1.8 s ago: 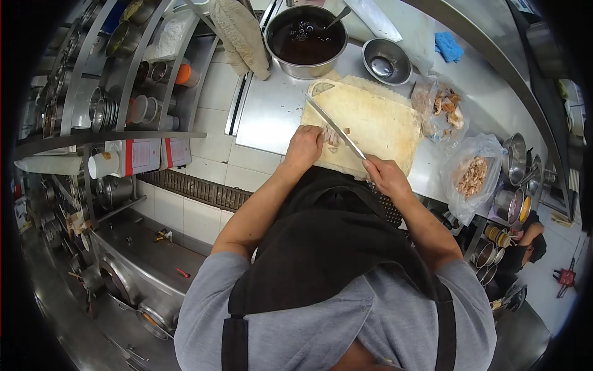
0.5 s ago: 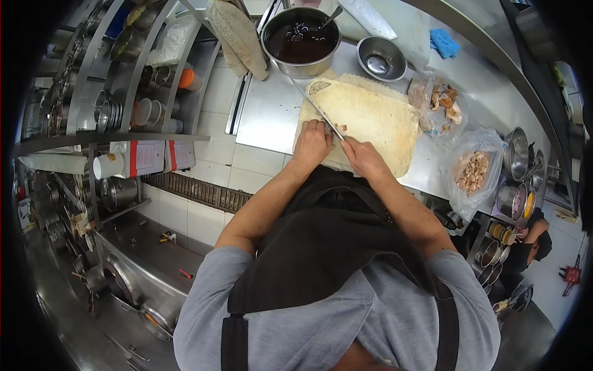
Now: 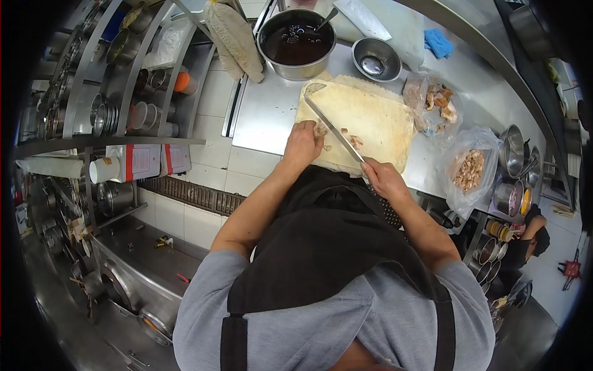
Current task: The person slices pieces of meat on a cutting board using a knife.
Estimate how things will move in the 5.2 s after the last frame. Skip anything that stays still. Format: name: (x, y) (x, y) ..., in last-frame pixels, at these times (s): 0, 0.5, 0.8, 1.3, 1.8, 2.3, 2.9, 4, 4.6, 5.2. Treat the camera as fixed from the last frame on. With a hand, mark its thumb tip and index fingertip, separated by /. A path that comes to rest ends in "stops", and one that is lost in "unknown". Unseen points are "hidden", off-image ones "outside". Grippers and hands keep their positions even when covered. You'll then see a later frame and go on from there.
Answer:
large kitchen knife: (337, 134) (323, 125) (325, 120) (309, 117) (317, 128) (320, 127) (322, 130) (323, 144) (357, 139) (353, 122)
left hand: (321, 138)/(314, 124) (320, 135)/(317, 129) (319, 136)/(317, 127) (314, 138)/(312, 129) (312, 139)/(313, 134) (313, 138)/(313, 134) (311, 140)/(309, 135) (280, 120)/(276, 115) (389, 268)/(419, 256) (445, 188)/(452, 183)
right hand: (363, 164)/(362, 164) (346, 151)/(347, 152) (345, 143)/(346, 144) (335, 143)/(335, 143) (345, 152)/(345, 152) (345, 150)/(344, 152) (350, 158)/(350, 162) (348, 172)/(347, 164) (377, 171)/(379, 162) (385, 170)/(384, 161)

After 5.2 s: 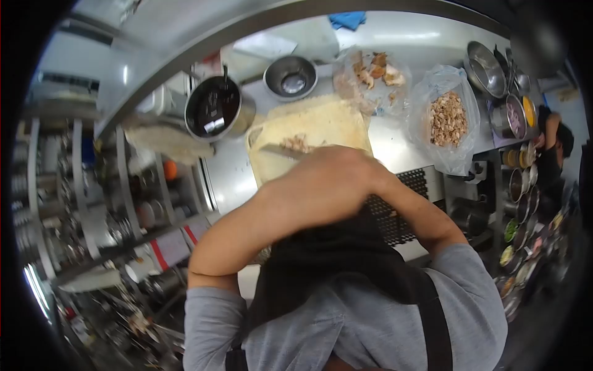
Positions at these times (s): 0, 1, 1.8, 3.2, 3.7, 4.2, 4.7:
large kitchen knife: (290, 153) (336, 158) (332, 159) (313, 168) (312, 168) (310, 155) (298, 163)
brown-skinned chunk of pork: hidden hidden hidden hidden (294, 123) (261, 170) (274, 171)
left hand: (366, 191)/(380, 177) (390, 81)/(387, 72) (379, 88)/(385, 71) (314, 131)/(311, 120) (300, 128)/(296, 120) (268, 169)/(256, 163) (277, 179)/(270, 168)
right hand: (343, 179)/(341, 170) (350, 174)/(350, 168) (347, 176)/(346, 167) (344, 181)/(343, 173) (344, 183)/(342, 174) (343, 171)/(340, 164) (331, 178)/(329, 170)

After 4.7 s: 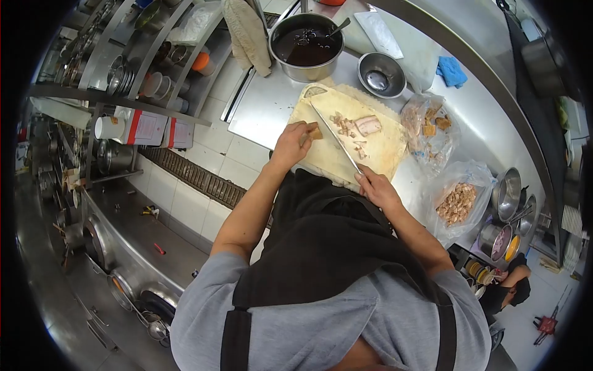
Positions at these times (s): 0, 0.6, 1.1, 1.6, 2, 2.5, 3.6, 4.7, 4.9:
large kitchen knife: (339, 142) (332, 140) (323, 131) (309, 114) (322, 129) (313, 122) (336, 125) (400, 133) (371, 143)
left hand: (310, 140)/(313, 127) (315, 136)/(314, 128) (314, 134)/(314, 127) (313, 133)/(313, 125) (313, 133)/(311, 126) (313, 132)/(311, 126) (313, 129)/(314, 122) (326, 127)/(329, 115) (288, 127)/(288, 114)
right hand: (357, 174)/(357, 167) (358, 171)/(357, 171) (349, 158)/(350, 156) (331, 139)/(332, 139) (347, 155)/(347, 156) (336, 147)/(338, 149) (352, 164)/(354, 156) (397, 179)/(394, 174) (385, 191)/(384, 186)

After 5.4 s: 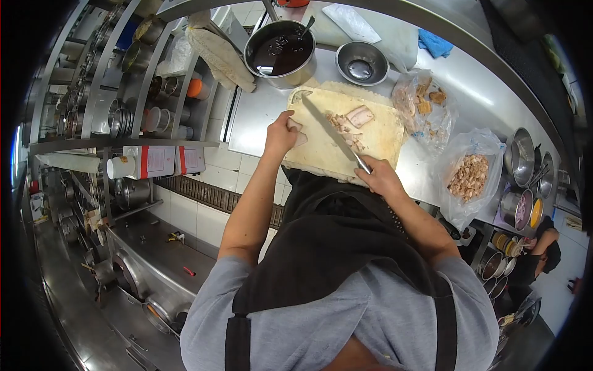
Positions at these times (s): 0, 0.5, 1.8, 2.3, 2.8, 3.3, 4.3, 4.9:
large kitchen knife: (335, 134) (385, 132) (354, 134) (349, 139) (347, 136) (352, 130) (325, 136) (322, 131)
thin pale slice of pork: hidden hidden hidden (308, 116) (325, 136) (335, 134) (327, 143) (324, 141)
left hand: (292, 128)/(292, 113) (348, 146)/(352, 136) (304, 141)/(299, 136) (308, 120)/(306, 116) (303, 123)/(305, 115) (335, 143)/(339, 136) (321, 145)/(321, 139) (317, 142)/(316, 141)
right hand: (357, 171)/(357, 161) (390, 175)/(394, 164) (374, 175)/(372, 166) (372, 180)/(374, 168) (371, 175)/(374, 167) (373, 171)/(370, 168) (353, 166)/(354, 163) (347, 160)/(348, 154)

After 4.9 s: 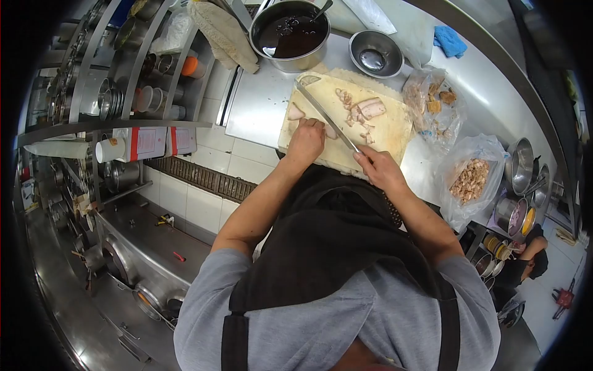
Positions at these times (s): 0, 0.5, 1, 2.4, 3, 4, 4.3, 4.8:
large kitchen knife: (331, 122) (324, 123) (317, 118) (378, 133) (372, 135) (337, 127) (328, 118) (333, 121)
left hand: (322, 132)/(322, 132) (326, 133)/(325, 130) (324, 133)/(326, 124) (335, 122)/(337, 118) (331, 138)/(343, 125) (328, 133)/(325, 121) (327, 131)/(326, 119) (326, 130)/(322, 122)
right hand: (356, 155)/(356, 148) (348, 155)/(350, 155) (346, 153)/(345, 143) (390, 181)/(393, 168) (385, 183)/(388, 171) (359, 162)/(360, 152) (347, 147)/(348, 138) (357, 155)/(357, 149)

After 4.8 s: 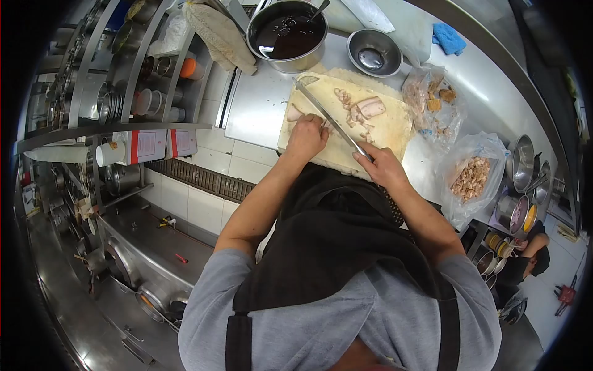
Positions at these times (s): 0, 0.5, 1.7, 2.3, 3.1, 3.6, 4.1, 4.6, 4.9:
large kitchen knife: (333, 122) (317, 108) (335, 117) (334, 126) (339, 118) (329, 117) (334, 121) (326, 113) (316, 108)
right hand: (356, 155)/(357, 149) (339, 138)/(339, 130) (359, 151)/(358, 139) (361, 161)/(361, 151) (366, 156)/(366, 148) (354, 148)/(355, 139) (361, 154)/(361, 143) (351, 146)/(352, 139) (339, 140)/(339, 133)

